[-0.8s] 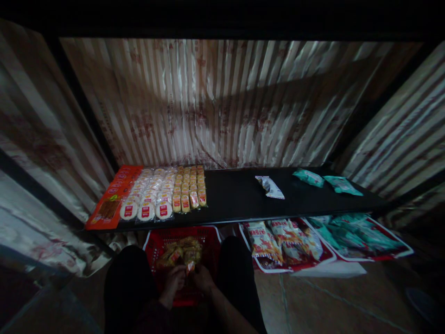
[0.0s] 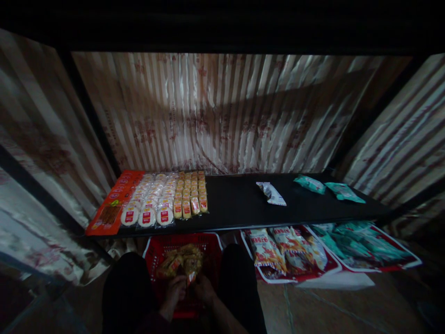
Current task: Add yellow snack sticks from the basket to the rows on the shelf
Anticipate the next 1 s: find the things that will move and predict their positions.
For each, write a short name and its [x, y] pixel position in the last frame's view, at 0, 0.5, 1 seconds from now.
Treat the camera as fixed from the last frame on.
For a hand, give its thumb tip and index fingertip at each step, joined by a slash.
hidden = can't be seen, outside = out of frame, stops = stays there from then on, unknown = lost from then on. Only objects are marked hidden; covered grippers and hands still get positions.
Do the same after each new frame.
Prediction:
right hand: [190, 285]/[186, 282] [190, 288]/[186, 286] [190, 292]/[185, 292]

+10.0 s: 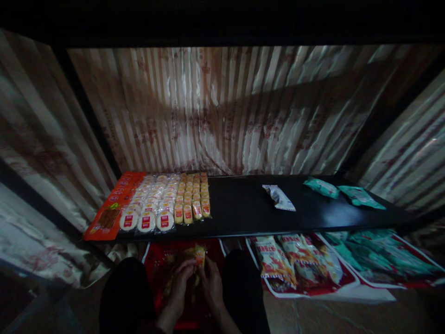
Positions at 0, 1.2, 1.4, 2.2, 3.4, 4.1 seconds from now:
yellow snack stick packet: [200, 257] [202, 252] [203, 249] [212, 237] [221, 214] [221, 209]
left hand: [193, 266]/[196, 263] [196, 264]/[199, 259] [199, 261]/[200, 257] [209, 248]/[210, 244] [219, 226]/[222, 222] [222, 223]/[224, 218]
right hand: [201, 264]/[203, 256] [204, 262]/[205, 257] [206, 260]/[207, 256] [215, 248]/[215, 243] [224, 221]/[225, 216] [224, 217]/[225, 214]

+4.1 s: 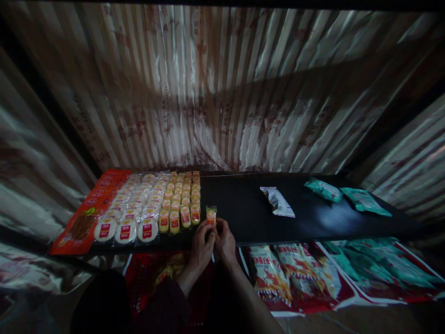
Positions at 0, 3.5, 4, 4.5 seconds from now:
yellow snack stick packet: [211, 217] hidden [203, 178] [203, 178]

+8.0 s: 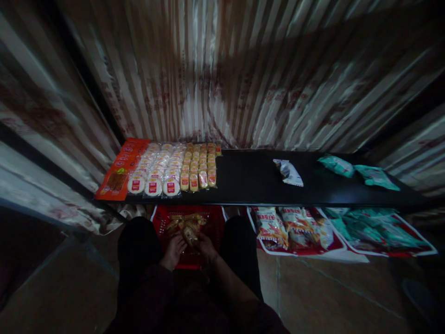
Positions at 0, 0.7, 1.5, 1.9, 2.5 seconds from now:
yellow snack stick packet: [190, 236] [190, 238] [186, 241] [184, 242] [186, 245]

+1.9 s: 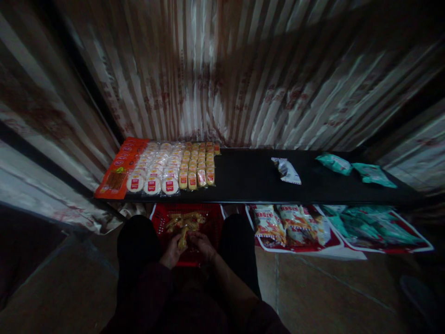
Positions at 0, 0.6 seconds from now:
right hand: [189, 237]/[188, 235] [193, 232]/[193, 226]

